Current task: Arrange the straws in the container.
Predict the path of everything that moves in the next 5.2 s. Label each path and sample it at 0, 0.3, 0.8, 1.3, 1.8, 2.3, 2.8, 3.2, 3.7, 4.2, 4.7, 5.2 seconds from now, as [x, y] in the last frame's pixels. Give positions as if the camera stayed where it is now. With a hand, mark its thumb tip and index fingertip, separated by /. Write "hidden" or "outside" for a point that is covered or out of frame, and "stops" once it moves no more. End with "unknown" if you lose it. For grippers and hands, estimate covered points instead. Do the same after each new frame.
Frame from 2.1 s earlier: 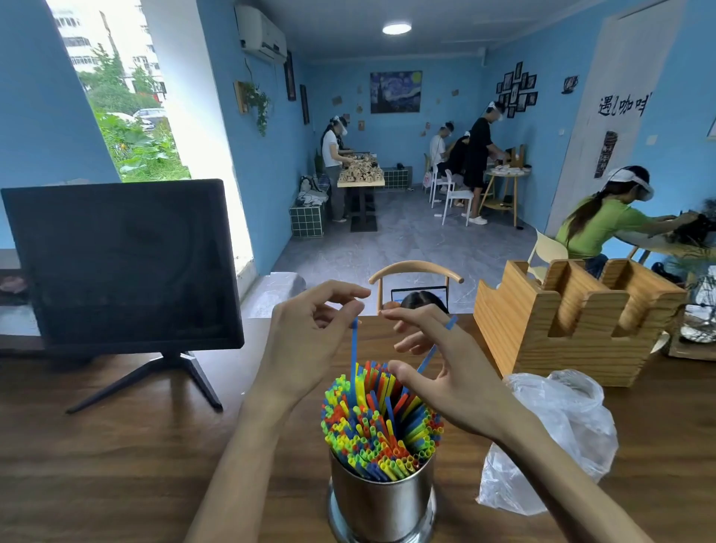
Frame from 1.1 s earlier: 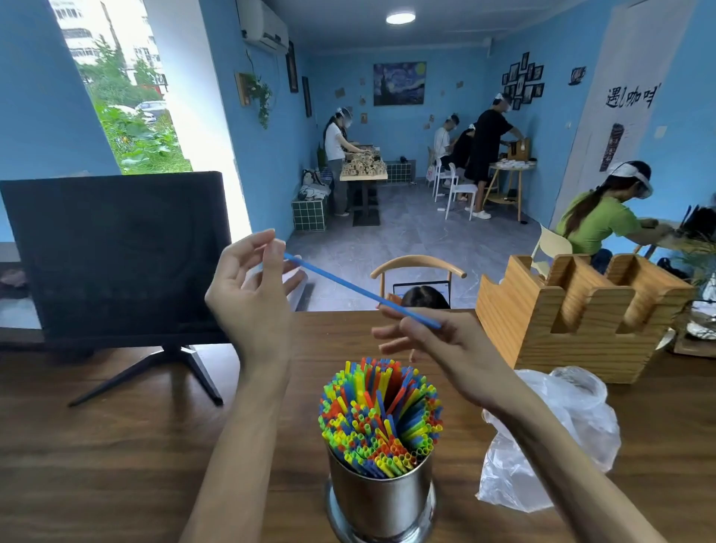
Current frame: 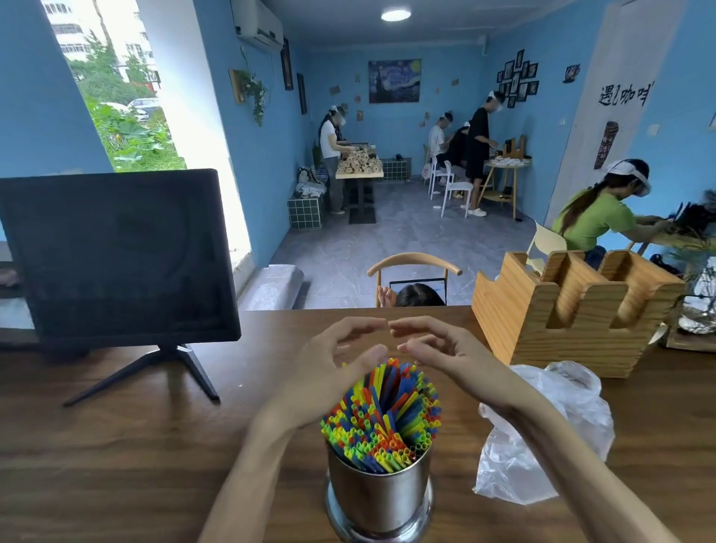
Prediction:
blue straw: hidden hidden hidden hidden hidden hidden hidden hidden hidden [421, 345] [449, 287] [351, 321]
left hand: [388, 348]/[385, 322] [375, 343]/[377, 322] [365, 370]/[373, 353] [357, 371]/[373, 360] [354, 370]/[372, 362] [361, 362]/[370, 357] [376, 404]/[376, 368] [374, 404]/[377, 371] [370, 394]/[372, 370] [373, 374]/[375, 356] [378, 331]/[395, 326] [282, 266]/[273, 259]
right hand: [406, 345]/[389, 327] [403, 358]/[384, 346] [412, 363]/[389, 361] [403, 352]/[389, 353] [392, 361]/[392, 361] [403, 374]/[390, 349] [418, 372]/[402, 351] [419, 377]/[418, 382] [404, 365]/[400, 375] [442, 295]/[431, 307] [519, 234]/[509, 242] [422, 369]/[421, 362]

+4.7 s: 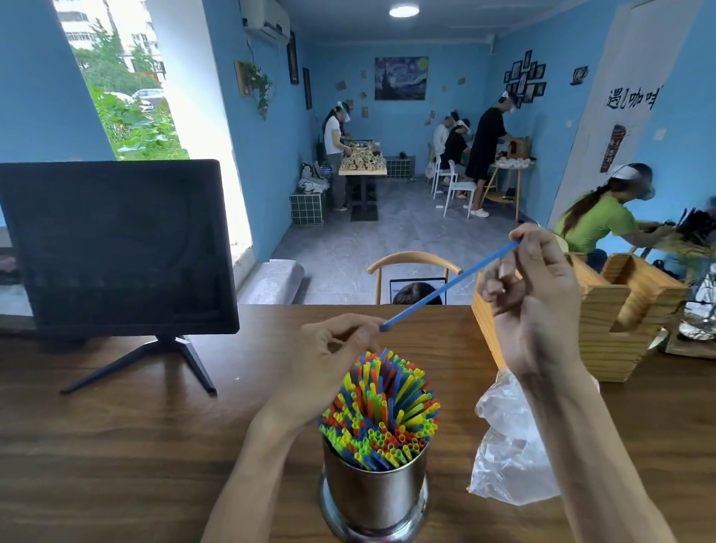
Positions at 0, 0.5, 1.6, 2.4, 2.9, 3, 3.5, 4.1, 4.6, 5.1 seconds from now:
blue straw: [450, 284] [349, 316] hidden hidden hidden hidden hidden hidden hidden hidden
yellow straw: hidden hidden [444, 290] [348, 282] [352, 349] [356, 348] hidden hidden hidden hidden
yellow straw: hidden hidden hidden hidden hidden hidden [456, 304] [378, 293] [363, 341] hidden
left hand: [377, 327]/[394, 322] [281, 258]/[273, 251] [404, 343]/[414, 339] [364, 328]/[369, 326] [387, 342]/[377, 320] [392, 342]/[383, 307] [405, 366]/[413, 336] [331, 291]/[343, 280] [366, 318]/[362, 288] [390, 342]/[394, 333]
right hand: [523, 232]/[512, 241] [420, 366]/[419, 360] [502, 234]/[502, 213] [421, 345]/[418, 348] [404, 365]/[406, 374] [406, 364]/[408, 372] [507, 229]/[495, 244] [466, 286]/[458, 298] [397, 358]/[407, 377] [466, 264]/[453, 272]

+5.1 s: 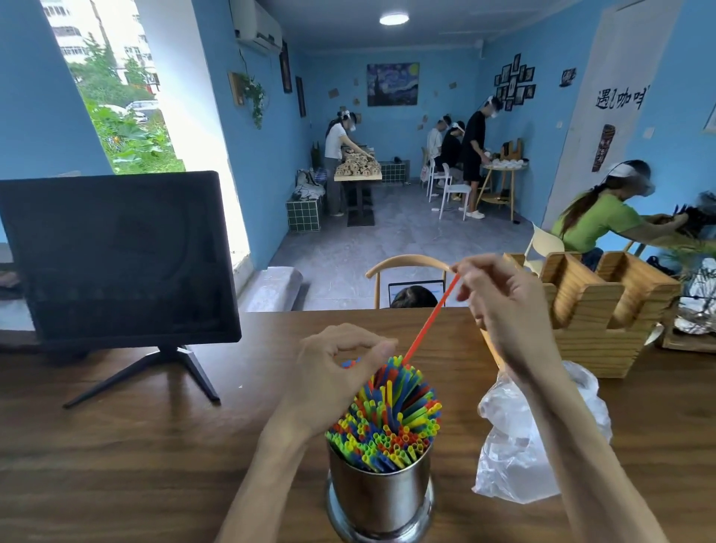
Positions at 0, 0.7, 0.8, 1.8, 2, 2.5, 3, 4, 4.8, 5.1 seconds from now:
red straw: [430, 321] [352, 306] [334, 334] hidden hidden hidden hidden hidden hidden hidden
green straw: hidden hidden hidden [432, 294] [385, 302] [344, 342] hidden hidden hidden hidden
left hand: [392, 345]/[396, 336] [283, 282]/[276, 265] [290, 281]/[281, 254] [375, 337]/[388, 342] [313, 309]/[308, 301] [324, 288]/[321, 273] [376, 360]/[383, 348] [372, 378]/[377, 344] [367, 363]/[377, 353] [417, 466]/[399, 373]
right hand: [463, 266]/[452, 275] [427, 343]/[415, 339] [411, 348]/[408, 345] [496, 242]/[482, 246] [460, 293]/[444, 297] [421, 341]/[411, 336] [389, 354]/[376, 353] [392, 361]/[386, 338] [384, 374]/[377, 354] [413, 370]/[395, 337]

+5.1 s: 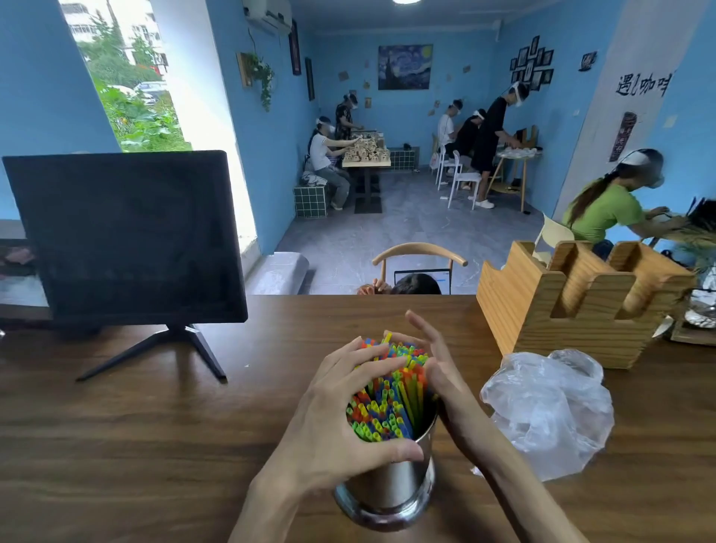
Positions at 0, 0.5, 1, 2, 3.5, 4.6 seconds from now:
left hand: [419, 445]/[404, 355] [398, 394]/[394, 351] [394, 392]/[389, 369] [385, 365]/[383, 332] [393, 389]/[391, 385] [360, 346]/[360, 323]
right hand: [418, 352]/[401, 320] [425, 364]/[404, 337] [422, 361]/[407, 349] [405, 374]/[390, 335] [421, 380]/[405, 365] [430, 341]/[421, 331]

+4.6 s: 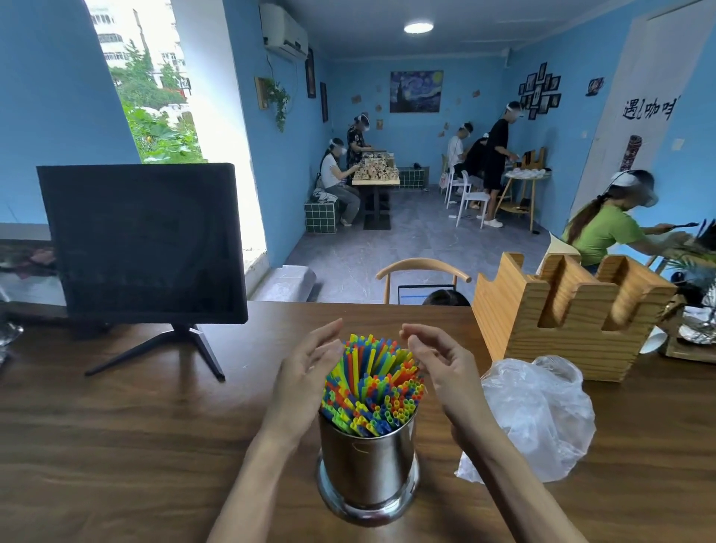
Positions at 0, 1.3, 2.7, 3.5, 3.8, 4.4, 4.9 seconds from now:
blue straw: hidden hidden hidden [392, 276] [353, 285] [341, 334] hidden
left hand: [344, 341]/[346, 320] [351, 325]/[356, 312] [360, 343]/[356, 338] [349, 325]/[349, 310] [274, 284]/[292, 283] [286, 279]/[275, 276] [378, 349]/[374, 353]
right hand: [411, 340]/[403, 330] [413, 256]/[405, 263] [378, 333]/[383, 351] [454, 238]/[446, 243] [424, 274]/[411, 278] [353, 333]/[354, 346] [397, 245]/[384, 250]

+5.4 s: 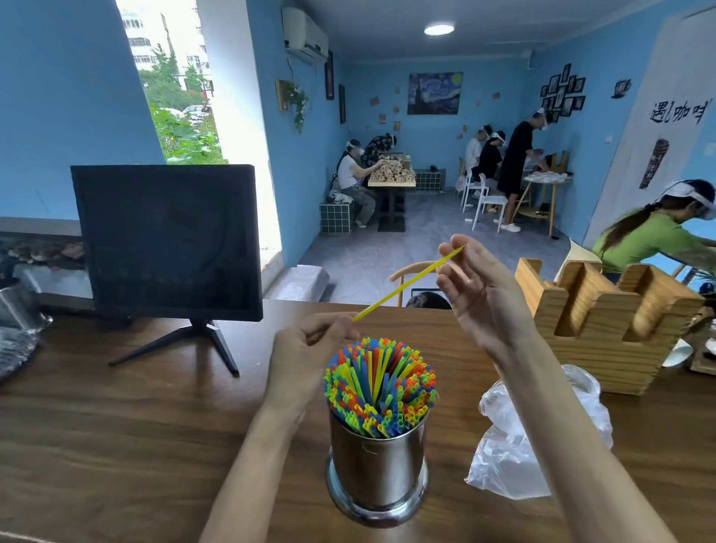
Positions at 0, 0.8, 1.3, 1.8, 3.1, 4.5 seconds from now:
yellow straw: [408, 284] [429, 291] hidden hidden hidden hidden
left hand: [347, 320]/[358, 320] [360, 322]/[357, 341] [377, 330]/[377, 335] [371, 255]/[375, 255] [359, 326]/[355, 333] [345, 310]/[355, 314]
right hand: [460, 246]/[449, 243] [489, 251]/[468, 246] [387, 329]/[385, 325] [384, 332]/[374, 312] [383, 352]/[374, 351] [452, 244]/[443, 243]

